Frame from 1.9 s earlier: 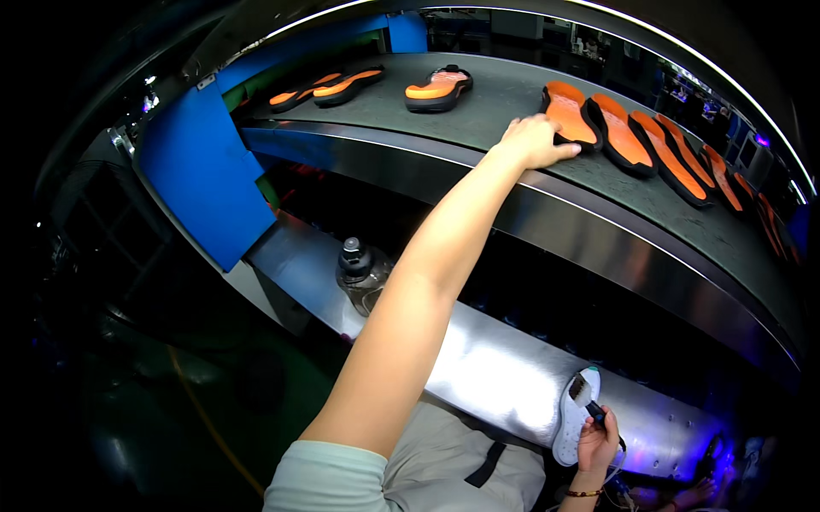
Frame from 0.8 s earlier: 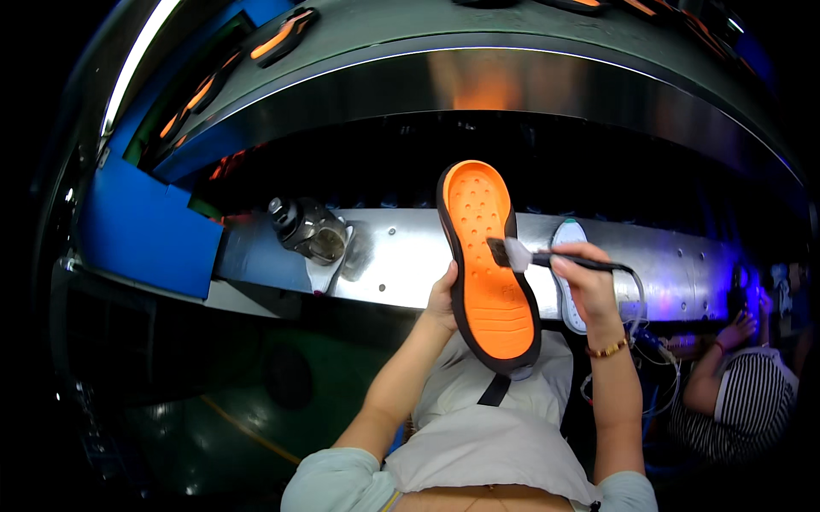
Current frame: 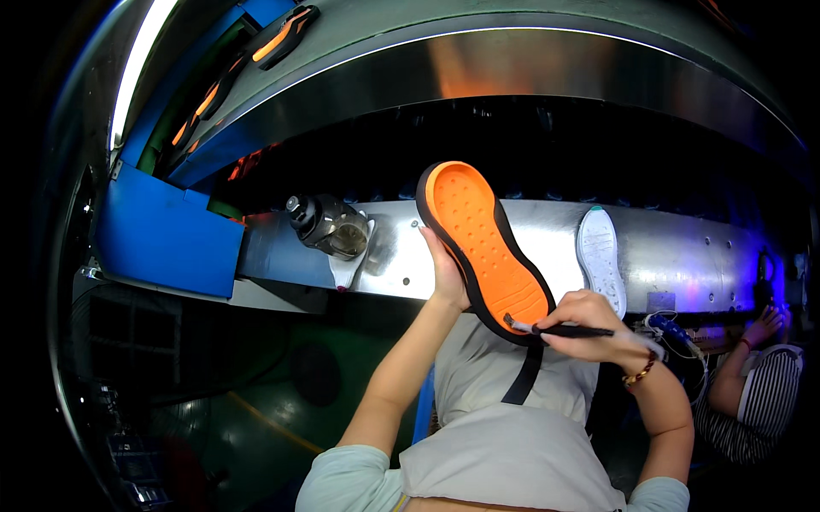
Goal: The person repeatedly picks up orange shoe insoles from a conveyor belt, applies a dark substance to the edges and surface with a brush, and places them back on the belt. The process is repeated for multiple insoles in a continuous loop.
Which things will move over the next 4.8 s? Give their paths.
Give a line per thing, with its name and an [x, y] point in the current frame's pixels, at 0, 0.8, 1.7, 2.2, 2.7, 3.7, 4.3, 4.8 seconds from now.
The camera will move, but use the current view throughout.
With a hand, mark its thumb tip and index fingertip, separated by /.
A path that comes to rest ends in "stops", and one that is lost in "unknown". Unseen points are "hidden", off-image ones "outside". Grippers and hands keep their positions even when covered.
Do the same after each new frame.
black-handled glue brush: [559, 329] [575, 295] [608, 319] [575, 325] [551, 339] [577, 327] [606, 323] [617, 340]
orange and black shoe sole: [486, 253] [500, 255] [470, 219] [486, 179] [482, 188] [566, 273] [542, 305] [494, 281]
left hand: [420, 231]/[480, 215] [414, 229]/[464, 192] [370, 194]/[429, 154] [419, 244]/[475, 213] [412, 239]/[467, 206] [505, 237]/[542, 248] [508, 266]/[525, 281] [447, 252]/[483, 246]
right hand: [548, 335]/[543, 324] [566, 313]/[559, 292] [597, 343]/[589, 325] [570, 341]/[568, 323] [544, 352]/[539, 340] [564, 354]/[557, 340] [592, 340]/[582, 333] [605, 352]/[600, 334]

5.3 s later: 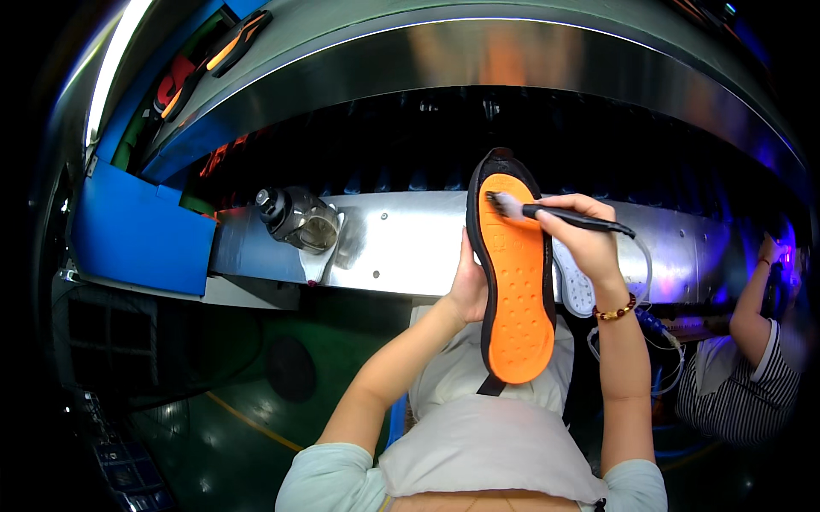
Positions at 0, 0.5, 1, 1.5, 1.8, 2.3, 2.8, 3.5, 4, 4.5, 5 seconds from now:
black-handled glue brush: [559, 214] [559, 237] [544, 320] [555, 321] [557, 325] [538, 338] [559, 331] [599, 320] [612, 288] [582, 230] [593, 250]
orange and black shoe sole: [514, 271] [501, 271] [472, 251] [430, 214] [427, 207] [510, 202] [527, 285] [486, 297] [480, 293] [496, 270] [231, 29]
left hand: [459, 227]/[524, 227] [438, 231]/[512, 224] [407, 227]/[483, 206] [352, 210]/[444, 161] [345, 207]/[439, 156] [420, 251]/[475, 233] [496, 262]/[515, 276] [426, 283]/[458, 281] [404, 284]/[440, 276] [443, 272]/[480, 273] [225, 58]/[249, 26]
right hand: [539, 223]/[536, 207] [544, 253]/[539, 240] [533, 320]/[526, 304] [543, 336]/[536, 319] [549, 335]/[541, 321] [541, 356]/[532, 337] [552, 351]/[540, 345] [587, 333]/[577, 323] [602, 301]/[589, 292] [571, 236]/[567, 223] [608, 256]/[600, 244]

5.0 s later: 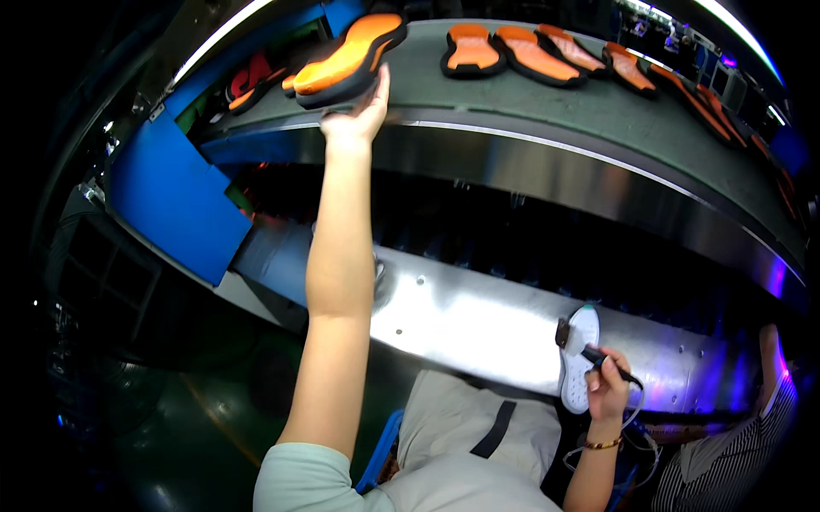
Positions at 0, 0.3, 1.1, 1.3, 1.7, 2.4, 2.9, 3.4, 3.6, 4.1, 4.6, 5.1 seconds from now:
black-handled glue brush: [597, 356] [595, 367] [614, 381] [586, 339] [565, 306] [561, 395] [570, 381] [586, 395] [580, 417] [565, 395] [578, 388] [582, 427]
orange and black shoe sole: [471, 51] [472, 47] [476, 305] [517, 343] [532, 346] [515, 353] [505, 320] [486, 287] [490, 277] [548, 284] [564, 285] [562, 371]
left hand: [337, 87]/[366, 65] [490, 78]/[483, 58] [430, 305]/[486, 292] [488, 310]/[531, 313] [496, 307]/[544, 310] [473, 308]/[525, 301] [444, 288]/[506, 266] [416, 260]/[481, 234] [419, 245]/[491, 222] [465, 319]/[511, 297] [473, 302]/[521, 286] [526, 340]/[542, 354]
right hand: [609, 362]/[604, 352] [600, 370]/[599, 360] [619, 391]/[620, 372] [586, 344]/[586, 328] [554, 310]/[555, 296] [550, 386]/[547, 373] [556, 392]/[556, 378] [567, 418]/[569, 403] [572, 428]/[572, 412] [558, 408]/[566, 392] [559, 408]/[561, 394] [563, 433]/[558, 425]

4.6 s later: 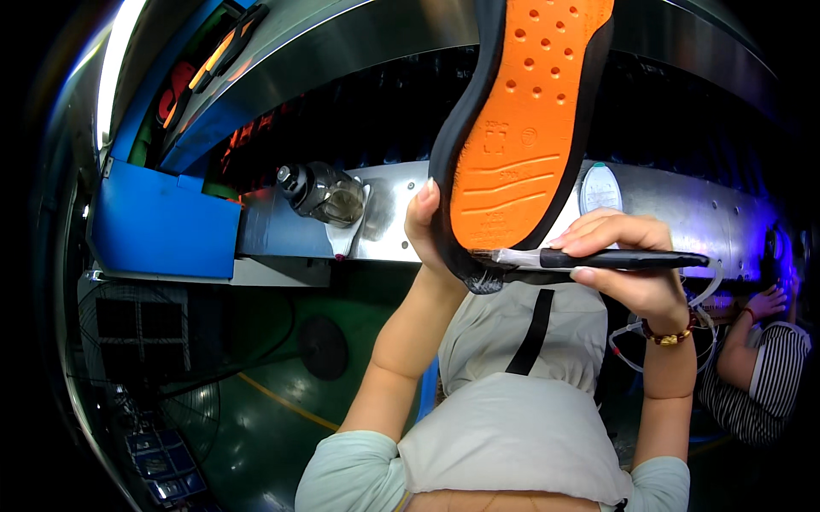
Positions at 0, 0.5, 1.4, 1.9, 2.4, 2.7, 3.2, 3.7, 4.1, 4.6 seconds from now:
black-handled glue brush: [587, 259] [609, 309] [630, 313] [600, 181] [602, 200] [603, 232] [607, 303] [603, 259] [600, 276] [639, 304]
orange and black shoe sole: [523, 128] [568, 240] [516, 250] [545, 232] [535, 229] [520, 210] [464, 172] [479, 149] [578, 179] [570, 257]
left hand: [419, 183]/[472, 147] [511, 212]/[541, 226] [419, 200]/[468, 203] [490, 192]/[554, 193] [463, 191]/[537, 179] [444, 185]/[518, 161] [388, 167]/[467, 120] [397, 182]/[477, 133] [504, 199]/[547, 193] [551, 221]/[556, 252]
right hand: [571, 290]/[565, 270] [587, 320]/[578, 311] [617, 335]/[612, 316] [579, 188]/[576, 173] [584, 216]/[580, 198] [583, 250]/[575, 231] [591, 311]/[583, 292] [604, 274]/[599, 251] [590, 308]/[581, 292] [629, 312]/[613, 311]

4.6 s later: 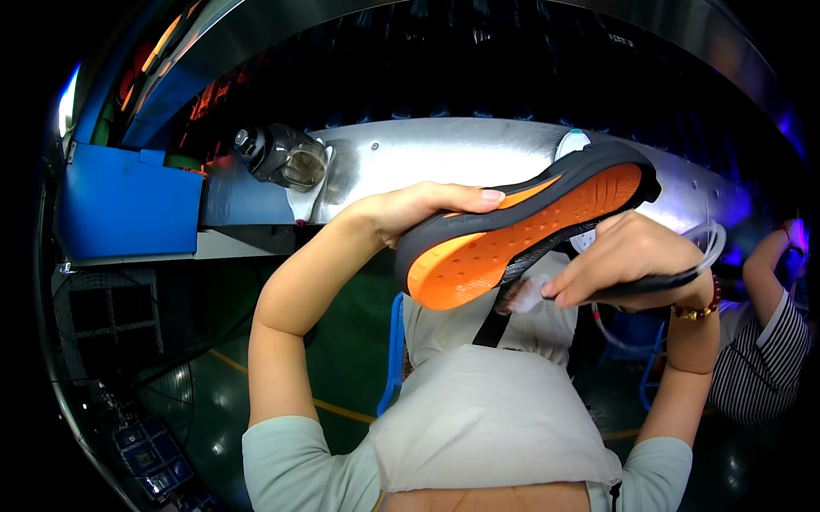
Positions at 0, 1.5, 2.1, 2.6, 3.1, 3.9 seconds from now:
black-handled glue brush: [596, 289] [620, 173] [622, 198] [616, 206] [628, 201] [614, 185]
orange and black shoe sole: [525, 228] outside outside stops
orange and black shoe sole: hidden hidden outside outside hidden [516, 192]
left hand: [501, 193]/[509, 223] [204, 41]/outside outside outside outside [440, 145]/[519, 140]
right hand: [584, 296]/[566, 294] [628, 182]/[622, 164] [626, 197]/[623, 187] [619, 205]/[616, 198] [631, 203]/[627, 193] [617, 185]/[611, 170]

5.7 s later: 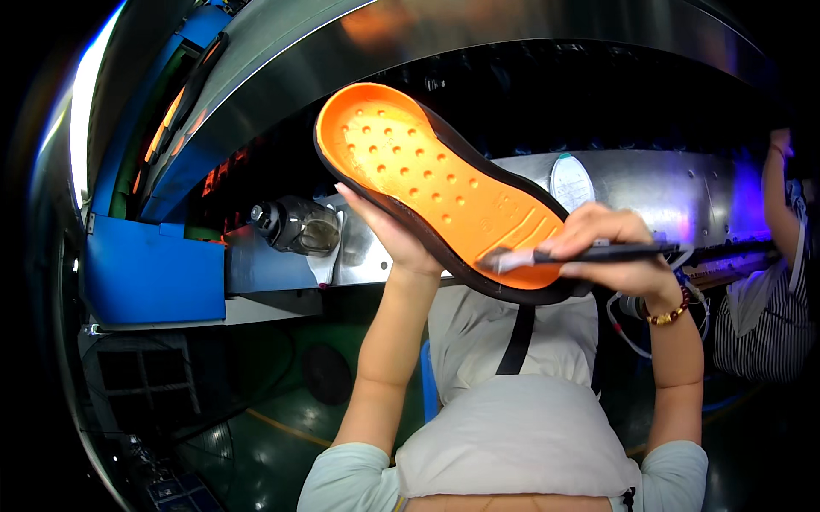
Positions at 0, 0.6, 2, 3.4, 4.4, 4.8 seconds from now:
black-handled glue brush: [577, 255] [586, 255] [544, 315] [574, 286] [556, 264] [544, 163]
orange and black shoe sole: [445, 196] [439, 145] [465, 137] [524, 245] [442, 234] [499, 241]
left hand: [330, 196]/[384, 138] [306, 162]/[391, 94] [363, 216]/[403, 181] [456, 216]/[496, 224] [411, 207]/[460, 189] [432, 199]/[509, 180]
right hand: [564, 280]/[558, 264] [591, 269]/[585, 248] [536, 331]/[525, 316] [561, 311]/[549, 304] [558, 272]/[551, 253] [527, 172]/[523, 158]

